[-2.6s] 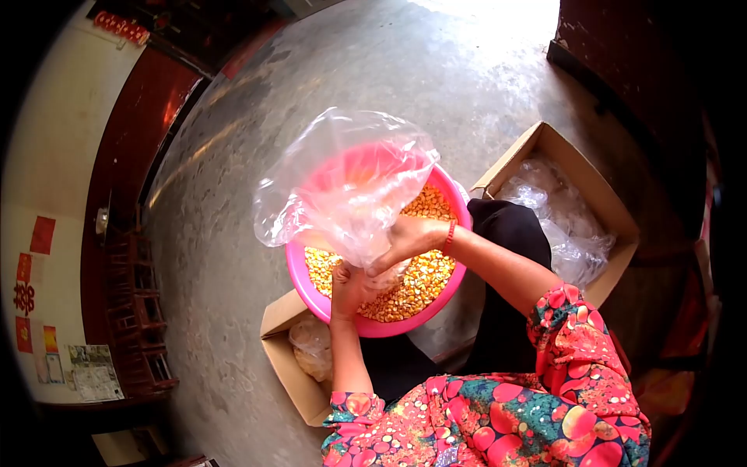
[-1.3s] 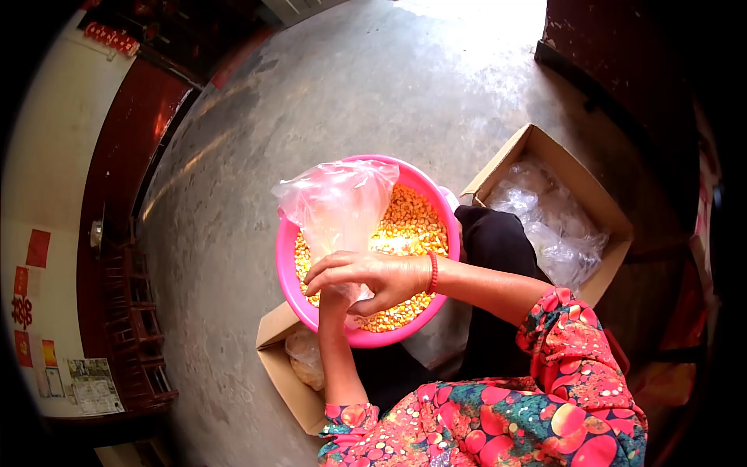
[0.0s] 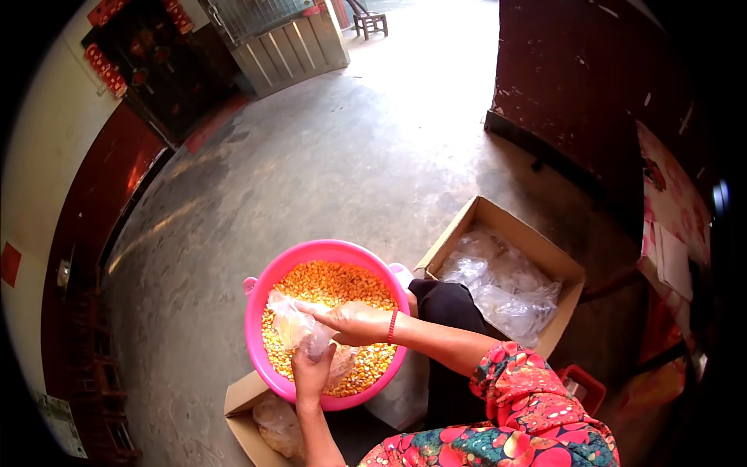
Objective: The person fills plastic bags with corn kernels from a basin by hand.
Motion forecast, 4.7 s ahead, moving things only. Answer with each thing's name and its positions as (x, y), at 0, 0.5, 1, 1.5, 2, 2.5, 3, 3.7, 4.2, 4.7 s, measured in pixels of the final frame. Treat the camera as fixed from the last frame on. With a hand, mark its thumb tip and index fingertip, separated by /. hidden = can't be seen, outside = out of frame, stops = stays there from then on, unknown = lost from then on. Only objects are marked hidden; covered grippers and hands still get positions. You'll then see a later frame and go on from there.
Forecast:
clear plastic bag of corn kernels: (310, 336) (317, 319) (296, 324) (263, 314) (310, 307) (203, 409) (254, 465) (304, 464) stops
left hand: (333, 346)/(324, 337) (331, 340)/(323, 323) (285, 327)/(276, 315) (239, 323)/(255, 320) (295, 316)/(301, 315) (180, 392)/(196, 392) (230, 465)/(232, 465) (335, 464)/(317, 452) (330, 445)/(318, 438) (336, 453)/(328, 447)
right hand: (338, 336)/(298, 303) (332, 316)/(312, 268) (346, 293)/(334, 283) (330, 347)/(298, 302) (333, 317)/(325, 316) (314, 313)/(301, 304) (324, 304)/(321, 303) (321, 301)/(318, 299) (323, 301)/(320, 298) (325, 305)/(321, 303)

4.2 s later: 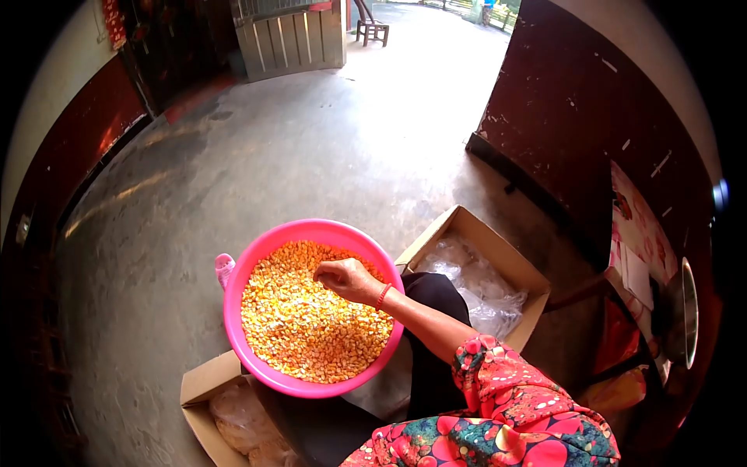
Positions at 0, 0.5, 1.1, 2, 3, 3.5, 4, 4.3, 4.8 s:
clear plastic bag of corn kernels: (271, 455) (269, 459) (288, 456) stops
clear plastic bag: hidden hidden hidden hidden (494, 302) (499, 300) (491, 298) (495, 261) (380, 255)
left hand: (294, 442)/(281, 434) (302, 450)/(292, 444) (229, 407)/(217, 396) (271, 341)/(274, 335) (274, 342)/(275, 334) unknown
right hand: (322, 279)/(319, 276) (323, 284)/(318, 282) (452, 243)/(448, 241) (470, 321)/(469, 311) (494, 313)/(499, 307) (507, 304)/(507, 300) (485, 294)/(485, 293) (507, 248)/(506, 243) (357, 306)/(354, 304)

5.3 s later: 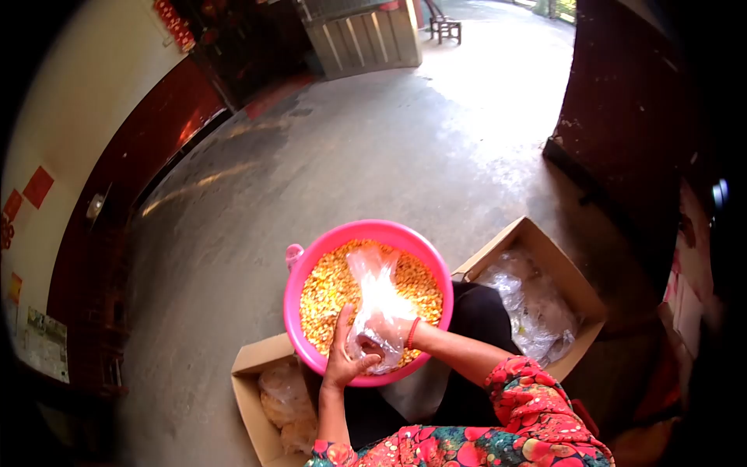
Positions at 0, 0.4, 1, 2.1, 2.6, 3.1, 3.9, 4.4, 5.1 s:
clear plastic bag: (377, 306) (353, 304) (351, 324) (353, 310) (355, 297) (357, 286) (353, 284) (341, 286) (344, 260)
left hand: (377, 357)/(348, 308) (309, 325)/(317, 323) (327, 332)/(343, 327) (328, 318)/(335, 304) (302, 307)/(310, 297) (316, 301)/(326, 305) (339, 311)/(334, 303) (297, 282)/(309, 285) (288, 272)/(307, 270)
right hand: (370, 348)/(367, 344) (372, 352)/(372, 347) (368, 327)/(349, 312) (367, 320)/(353, 270) (394, 281)/(370, 250) (372, 317)/(355, 304) (366, 283)/(368, 253) (368, 313)/(361, 314) (346, 309)/(335, 301)

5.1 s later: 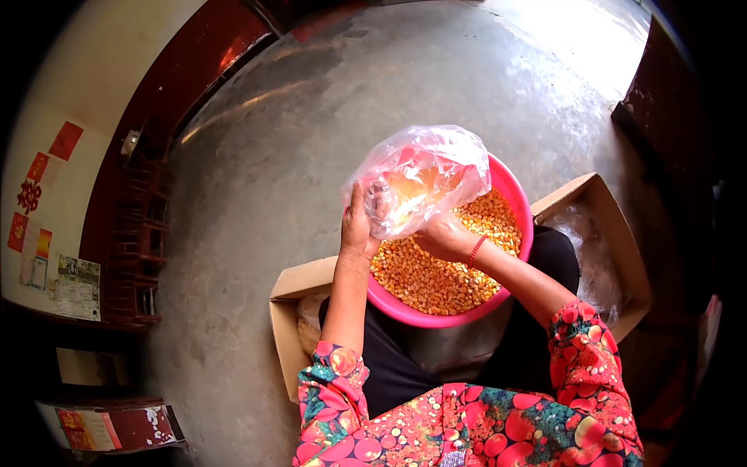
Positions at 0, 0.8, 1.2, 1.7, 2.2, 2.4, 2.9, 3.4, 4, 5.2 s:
clear plastic bag: (420, 177) (469, 203) (456, 207) (448, 191) (444, 192) (447, 187) (448, 198) stops
left hand: (355, 184)/(377, 184) (400, 175)/(430, 183) (405, 187)/(393, 170) (422, 198)/(428, 173) (411, 205)/(412, 177) (411, 217)/(419, 181) (411, 204)/(416, 186) (417, 207)/(420, 196) (415, 210)/(419, 197) (406, 210)/(411, 199)
right hand: (415, 235)/(403, 225) (406, 259)/(411, 254) (398, 279)/(402, 285) (435, 168)/(432, 178) (452, 169)/(445, 164) (416, 231)/(412, 222) (411, 259)/(405, 251) (410, 284)/(409, 278) (395, 248)/(411, 263) (415, 244)/(407, 237)

